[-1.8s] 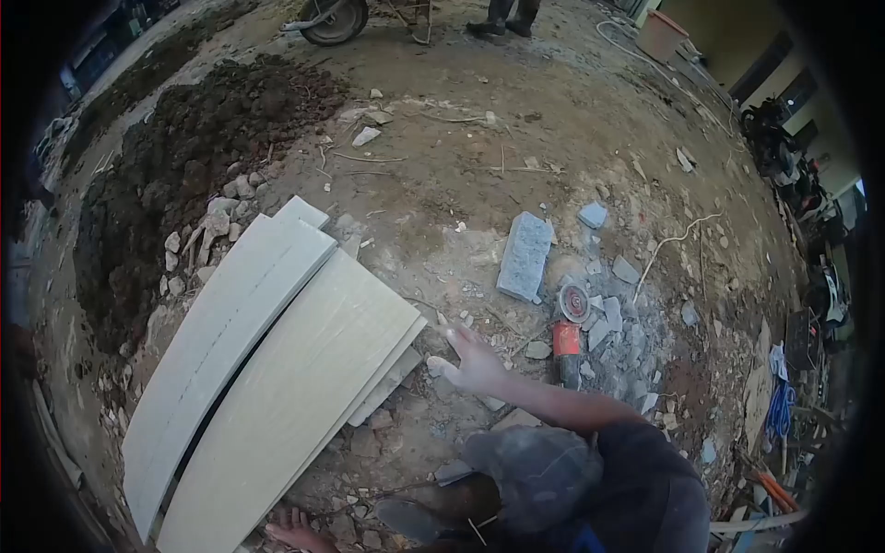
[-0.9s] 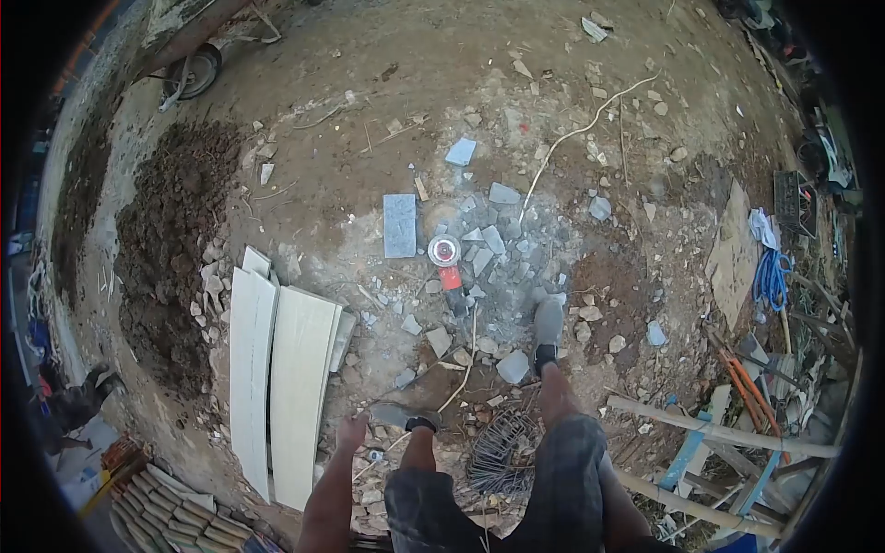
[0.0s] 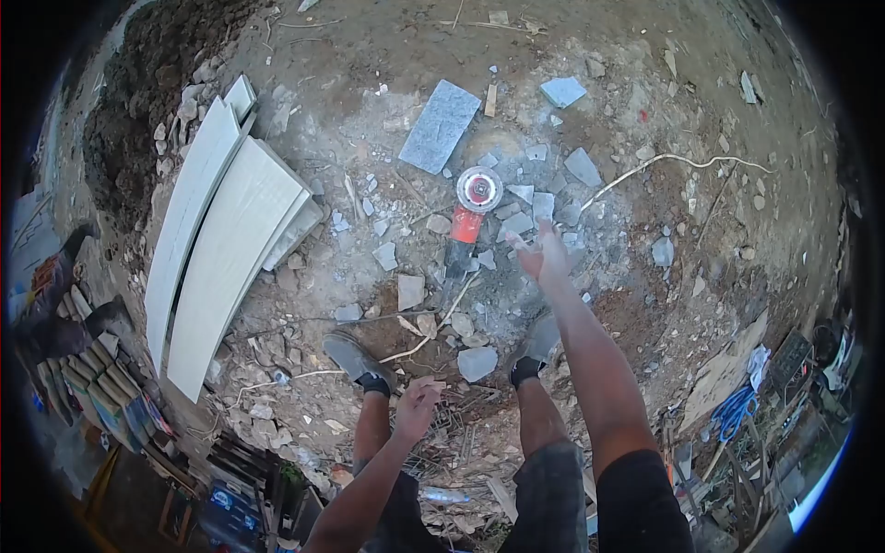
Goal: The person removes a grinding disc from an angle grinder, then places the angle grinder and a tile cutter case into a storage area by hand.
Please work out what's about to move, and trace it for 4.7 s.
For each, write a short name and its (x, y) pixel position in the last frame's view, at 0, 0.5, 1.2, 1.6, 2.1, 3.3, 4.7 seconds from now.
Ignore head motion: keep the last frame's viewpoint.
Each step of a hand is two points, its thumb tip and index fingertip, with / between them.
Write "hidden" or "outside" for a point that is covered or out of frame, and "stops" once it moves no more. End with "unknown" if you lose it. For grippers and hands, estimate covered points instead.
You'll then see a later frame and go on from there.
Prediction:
red angle grinder: (466, 227) (459, 245) (423, 388) (419, 420) (380, 443) (351, 447) (370, 436)
grey grinding disc with red centre: (478, 188) (485, 224) (432, 397) (429, 428) (383, 414) (319, 401) (342, 397)
left hand: (437, 388)/(435, 379) (348, 406)/(347, 396) (400, 419)/(416, 366) (390, 454)/(403, 403) (342, 432)/(365, 411) (282, 415)/(325, 396) (302, 394)/(357, 373)
right hand: (511, 238)/(540, 225) (459, 237)/(506, 201) (414, 402)/(429, 380) (413, 422)/(419, 416) (371, 419)/(368, 385) (314, 409)/(326, 379) (339, 421)/(345, 353)

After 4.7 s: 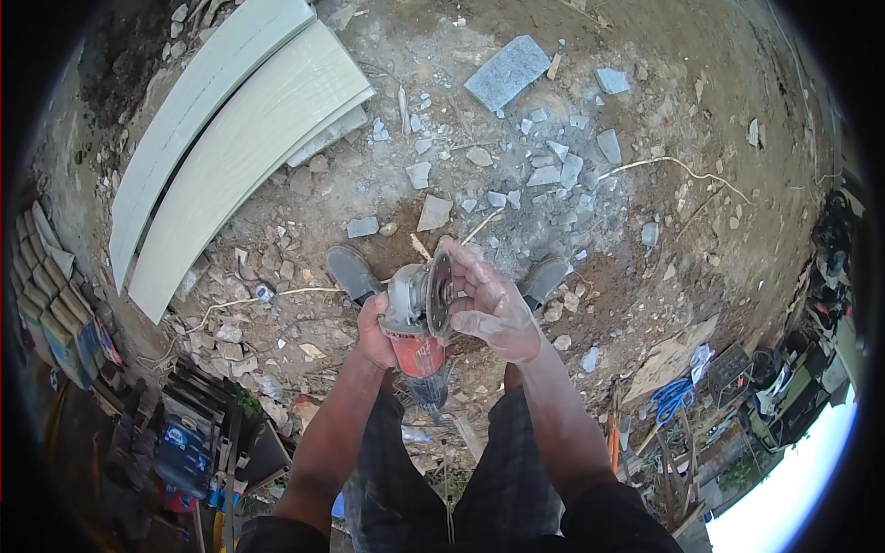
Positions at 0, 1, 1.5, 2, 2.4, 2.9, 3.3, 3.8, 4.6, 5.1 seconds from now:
red angle grinder: (418, 348) (410, 338) (420, 302) (434, 300) (435, 304) (429, 314) (419, 309) (418, 314) (431, 304) (430, 303)
grey grinding disc with red centre: (440, 293) (470, 293) (480, 256) (480, 265) (490, 269) (494, 282) (483, 279) (482, 280) (441, 158) (441, 158)
left hand: (377, 292)/(433, 274) (360, 268)/(413, 262) (386, 235)/(433, 235) (415, 242)/(457, 241) (423, 244)/(461, 252) (427, 250)/(463, 263) (402, 249)/(446, 250) (413, 260)/(450, 262) (421, 248)/(458, 256) (432, 253)/(457, 254)
right hand: (453, 314)/(448, 247) (492, 287)/(479, 268) (497, 262)/(488, 247) (464, 273)/(486, 258) (476, 284)/(498, 267) (472, 290)/(491, 273) (490, 287)/(490, 279) (483, 281)/(486, 274) (483, 280)/(487, 263) (479, 279)/(486, 258)

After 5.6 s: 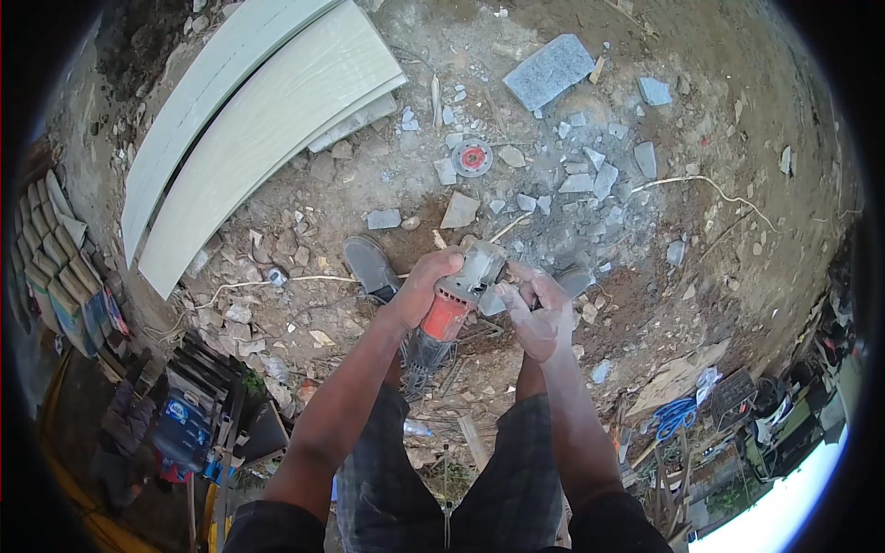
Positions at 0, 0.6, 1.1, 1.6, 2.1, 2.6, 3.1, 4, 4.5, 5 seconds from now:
red angle grinder: (447, 314) (403, 204) (408, 179) (448, 199) hidden hidden hidden hidden hidden hidden
grey grinding disc with red centre: (472, 158) (473, 157) (492, 208) (570, 325) (818, 437) (830, 399) (824, 349) (805, 396) (792, 380) (761, 447)
left hand: (455, 258)/(479, 258) (414, 173)/(420, 186) (414, 204)/(406, 184) (490, 293)/(466, 256) (816, 445)/(813, 440) (830, 396)/(827, 388) (825, 357)/(823, 350) (805, 397)/(804, 394) (792, 385)/(794, 379) (761, 447)/(760, 444)
right hand: (501, 291)/(512, 264) (477, 174)/(494, 159) (486, 217)/(492, 220) (559, 328)/(547, 323) (784, 447)/(777, 444) (828, 414)/(834, 407) (812, 407)/(812, 405) (763, 416)/(763, 416) (754, 434)/(755, 433) (736, 442)/(736, 441)

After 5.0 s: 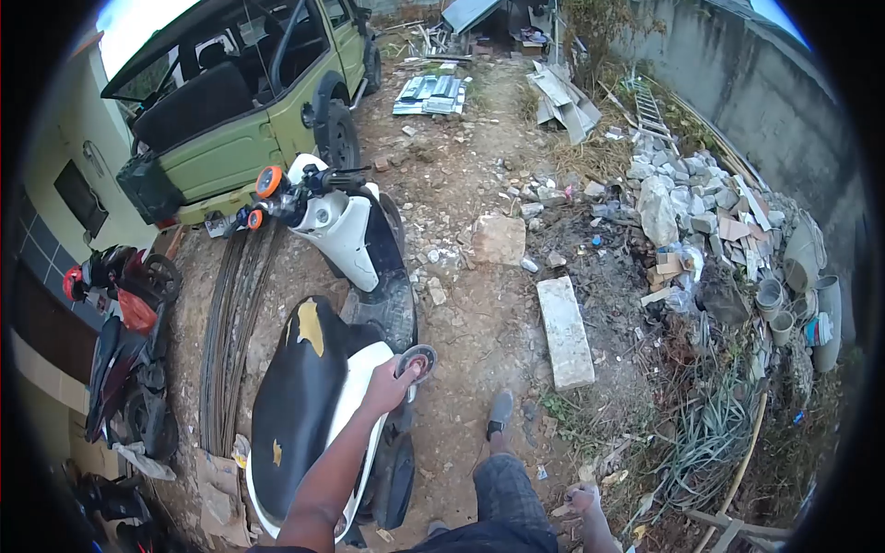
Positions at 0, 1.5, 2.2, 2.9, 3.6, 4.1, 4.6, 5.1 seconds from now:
grey grinding disc with red centre: (415, 365) (437, 131) (481, 34) (479, 40) (496, 27) (506, 21) (509, 23) (500, 23)
left hand: (417, 369)/(413, 367) (443, 125)/(437, 132) (481, 35)/(481, 38) (479, 39)/(479, 40) (490, 45)/(487, 48) (505, 21)/(504, 23) (494, 34)/(492, 36) (489, 30)/(486, 32)
right hand: (572, 494)/(570, 494) (530, 96)/(530, 97) (516, 62)/(518, 63) (518, 41)/(520, 42) (528, 32)/(529, 33) (516, 26)/(516, 26) (510, 23)/(509, 24) (501, 24)/(500, 25)

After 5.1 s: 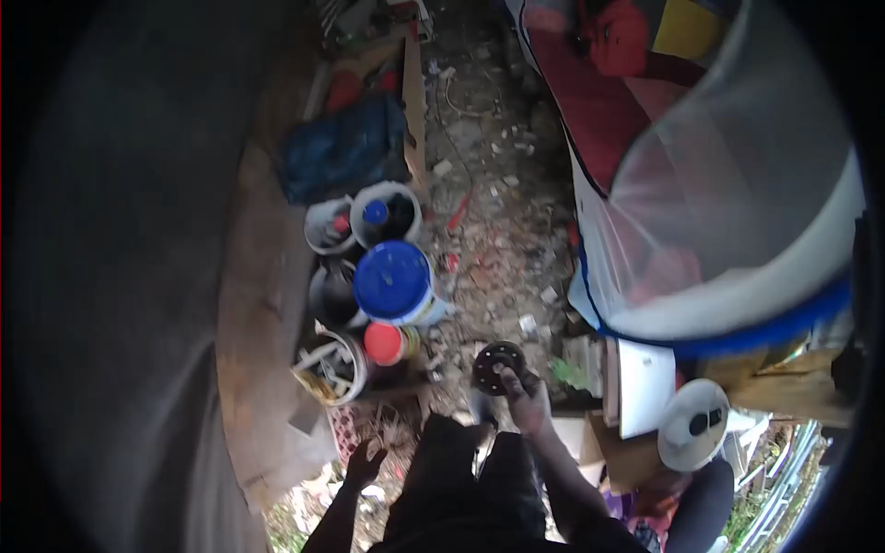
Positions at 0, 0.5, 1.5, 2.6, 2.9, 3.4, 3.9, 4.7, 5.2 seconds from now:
grey grinding disc with red centre: (499, 368) (457, 121) (381, 69) (368, 73) (331, 81) (323, 132) stops
blue and black backpack: (346, 149) (346, 149) (346, 149) (362, 193) (363, 191) (371, 189) (369, 177) (360, 168) (362, 163)
left hand: (386, 465)/(373, 452) (369, 138)/(353, 142) (377, 80)/(382, 86) (312, 191)/(316, 202) (304, 207)/(309, 219) (311, 227)/(316, 240) (296, 240)/(299, 256) (284, 223)/(285, 240) (290, 206)/(292, 221)
right hand: (504, 380)/(497, 371) (464, 129)/(465, 140) (386, 72)/(386, 80) (389, 77)/(389, 79) (347, 82)/(348, 85) (367, 135)/(361, 130) (354, 122)/(349, 120) (350, 123)/(347, 123) (361, 146)/(360, 151)

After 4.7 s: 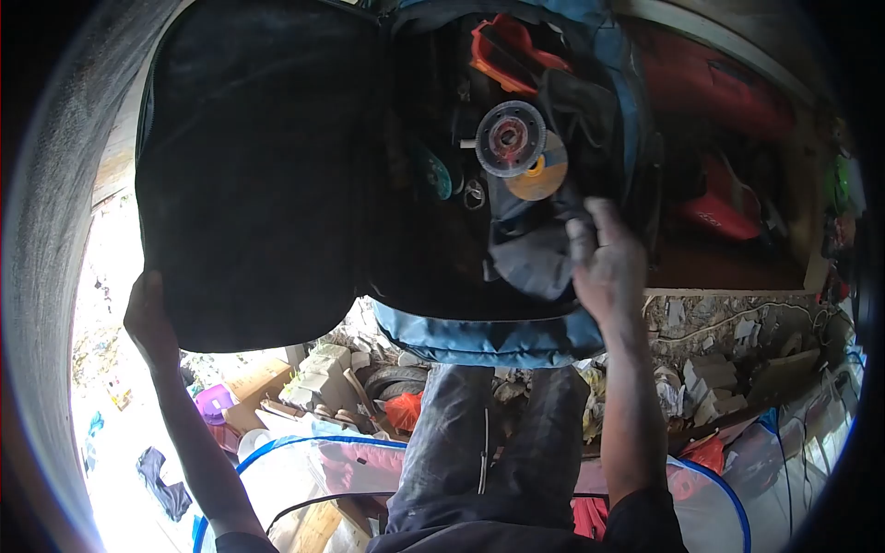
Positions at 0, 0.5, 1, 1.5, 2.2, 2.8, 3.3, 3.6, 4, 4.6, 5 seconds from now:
blue and black backpack: (505, 173) (512, 182) (516, 181) (514, 173) (516, 177) (646, 143) (729, 124) stops
dark grey cloth: (542, 242) (541, 230) (448, 213) (424, 264) (451, 289) hidden hidden hidden hidden hidden hidden
long red tile cutter case: (712, 83) (712, 83) (712, 83) (712, 83) (712, 83) (712, 83) (712, 83) (722, 97) (730, 153) (721, 138) (725, 138)
left hand: (150, 276)/(151, 270) (154, 304)/(159, 291) (160, 311)/(171, 297) (130, 340)/(150, 317) (133, 308)/(123, 287) (614, 282)/(611, 251) (737, 110)/(730, 81) (738, 110)/(730, 81) (735, 206)/(730, 180) (733, 184)/(725, 164) (726, 176)/(740, 125)
right hand: (579, 221)/(587, 205) (425, 304)/(434, 278) (473, 254)/(472, 230) (455, 305)/(454, 299) (500, 309)/(509, 314) (667, 285)/(669, 263) (731, 307)/(727, 302) (726, 310)/(718, 309) (784, 229)/(770, 232) (772, 157)/(763, 166) (771, 155)/(759, 165)

